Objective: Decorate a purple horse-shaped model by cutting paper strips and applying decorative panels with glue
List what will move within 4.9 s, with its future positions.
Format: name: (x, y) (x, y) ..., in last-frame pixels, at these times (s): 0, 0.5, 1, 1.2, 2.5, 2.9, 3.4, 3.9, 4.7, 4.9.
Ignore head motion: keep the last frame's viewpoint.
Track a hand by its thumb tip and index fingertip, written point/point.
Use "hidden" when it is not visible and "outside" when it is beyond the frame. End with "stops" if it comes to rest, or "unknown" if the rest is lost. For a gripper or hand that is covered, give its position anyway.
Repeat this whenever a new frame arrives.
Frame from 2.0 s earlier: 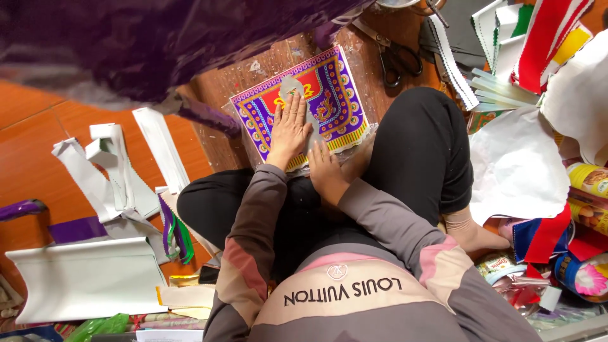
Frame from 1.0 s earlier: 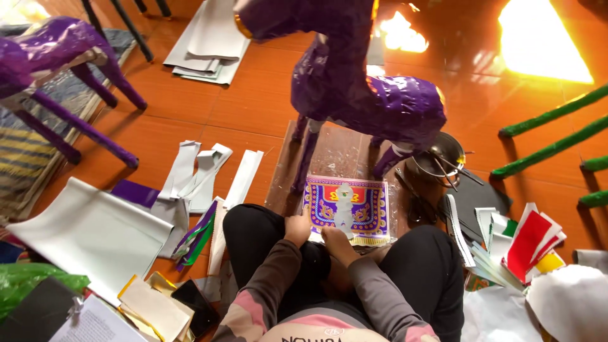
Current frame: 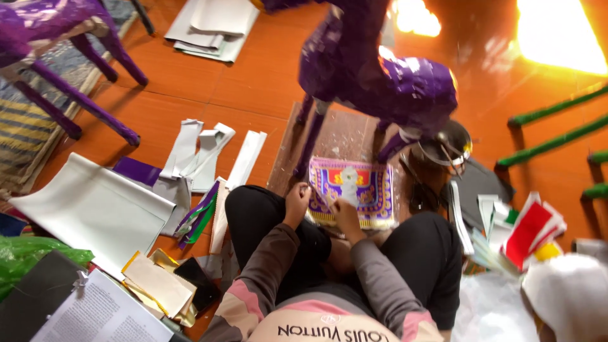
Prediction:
purple ornate paper panel with grey patch: (351, 192) (345, 188) (319, 203) (322, 189) (369, 121) (375, 121) (383, 119) (382, 120) (369, 121) (369, 121)
left hand: (310, 188)/(306, 184) (336, 159)/(333, 149) (335, 178)/(336, 179) (317, 152)/(318, 149) (330, 84)/(323, 92) (408, 85)/(413, 67) (418, 82)/(406, 61) (411, 82)/(401, 66) (326, 74)/(293, 35) (340, 88)/(305, 32)
right hand: (330, 204)/(335, 208) (309, 216)/(316, 214) (343, 188)/(356, 167) (370, 202)/(366, 189) (437, 111)/(432, 118) (436, 113)/(432, 118) (442, 106)/(441, 114) (447, 111)/(454, 113) (374, 202)/(374, 198) (375, 191)/(375, 191)

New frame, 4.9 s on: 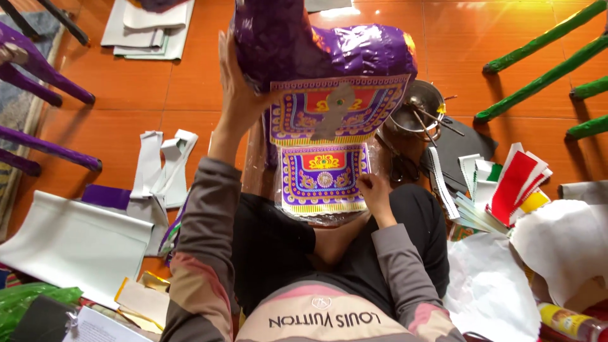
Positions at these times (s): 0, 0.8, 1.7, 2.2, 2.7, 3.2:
long white paper strip: (216, 160) (216, 160) (217, 165) (214, 168) (217, 164) (238, 157)
left hand: (289, 90)/(230, 36) (206, 112)/(193, 90) (227, 148)/(224, 135) (227, 151)/(223, 145) (230, 148)/(226, 143) (233, 145)/(230, 144)
right hand: (358, 180)/(358, 181) (355, 193)/(355, 188) (350, 189)/(353, 195) (351, 194)/(355, 196) (342, 196)/(345, 196) (308, 183)/(311, 180)

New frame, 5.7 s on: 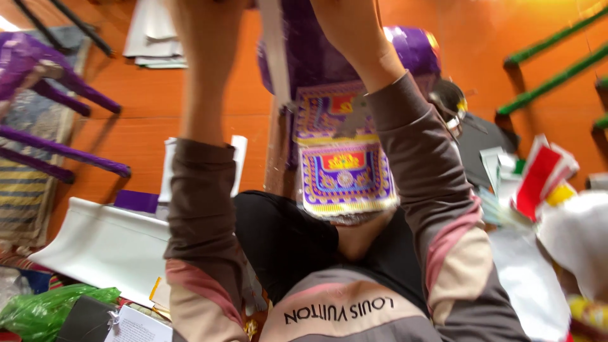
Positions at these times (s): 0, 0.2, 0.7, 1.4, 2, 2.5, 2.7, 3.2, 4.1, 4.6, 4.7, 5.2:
long white paper strip: (275, 48) (244, 32) stops
left hand: (112, 20)/(59, 2) (192, 58)/(154, 47) (348, 229)/(348, 227) (348, 228)/(347, 229) (350, 231)/(352, 231) (347, 229)/(350, 230) (348, 230)/(350, 231) (344, 227)/(346, 228) (342, 227)/(344, 228) stops

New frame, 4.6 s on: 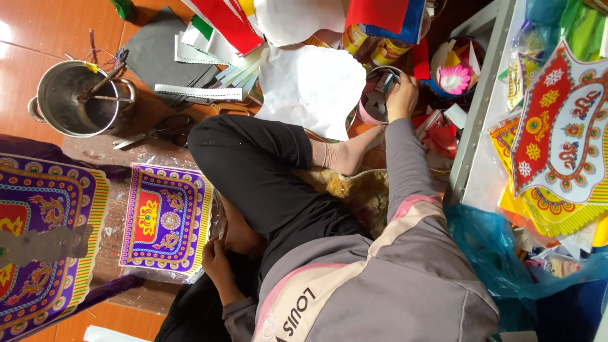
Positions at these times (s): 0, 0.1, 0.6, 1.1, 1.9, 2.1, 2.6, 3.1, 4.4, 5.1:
colorful feathered eye cutout: hidden hidden hidden (279, 94) (147, 155) (146, 147) (164, 122) (154, 121) hidden hidden
colorful feathered eye cutout: hidden hidden hidden hidden hidden hidden hidden (157, 135) (142, 161) (142, 161)
left hand: (216, 242)/(219, 237) (216, 242)/(219, 237) (215, 240)/(217, 236) (214, 238)/(213, 234) (178, 307)/(177, 306) (174, 311)/(172, 308) (171, 303)/(170, 302) (172, 302)/(172, 301) (201, 256)/(203, 254) (139, 319)/(137, 316)
right hand: (400, 83)/(401, 71) (399, 84)/(399, 72) (398, 81)/(398, 72) (289, 96)/(287, 92) (139, 155)/(131, 149) (140, 150)/(134, 142) (159, 115)/(159, 117) (142, 115)/(144, 113) (201, 234)/(203, 229) (67, 125)/(73, 114)

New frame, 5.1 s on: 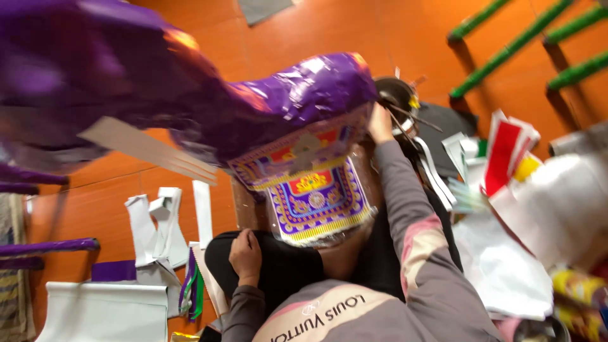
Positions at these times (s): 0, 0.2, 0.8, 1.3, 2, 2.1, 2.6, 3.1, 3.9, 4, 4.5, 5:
colorful feathered eye cutout: hidden hidden (378, 172) (378, 172) (301, 220) (300, 222) (286, 213) (288, 227) (204, 198) (166, 163) (137, 97) (131, 110)
left hand: (250, 232)/(249, 228) (249, 235)/(249, 231) (249, 236)/(250, 235) (249, 235)/(249, 234) (282, 234)/(278, 228) (277, 234)/(274, 226) (272, 231)/(257, 220) (263, 240)/(261, 243) (186, 221)/(177, 226) (157, 220)/(115, 214) (133, 125)/outside (110, 139)/outside
right hand: (362, 110)/(371, 109) (359, 107)/(366, 107) (378, 96)/(389, 98) (359, 135)/(365, 134) (299, 220)/(300, 217) (297, 224)/(299, 221) (289, 221)/(285, 219) (290, 222)/(287, 217) (177, 229)/(194, 227) (143, 183)/(164, 183) (120, 108)/(135, 104) (105, 109)/(140, 104)

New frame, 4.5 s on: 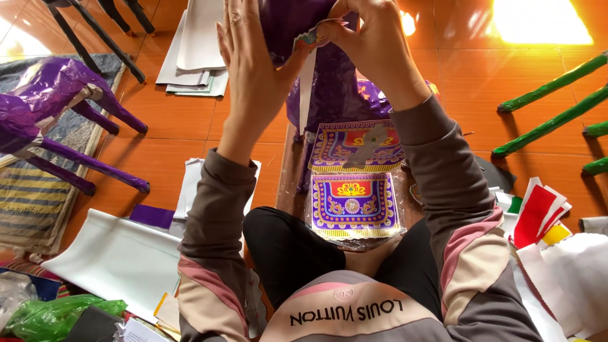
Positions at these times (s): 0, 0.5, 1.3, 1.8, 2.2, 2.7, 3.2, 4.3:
golden yellow paper strip: (235, 247) (235, 247) (235, 247) (235, 247) (235, 247) (235, 235) (289, 203) (321, 209)
left hand: (312, 44)/outside (306, 42)/outside (305, 48)/outside (178, 153)/(163, 150) (205, 267)/(204, 268) (233, 245)/(228, 246) (285, 219)/(281, 202) (323, 217)/(316, 204)
right hand: (319, 27)/(330, 27) (313, 24)/(336, 26) (347, 24)/(352, 11) (382, 172)/(377, 173) (399, 210)/(397, 206) (400, 215)/(398, 210) (294, 219)/(294, 218) (320, 210)/(317, 210)

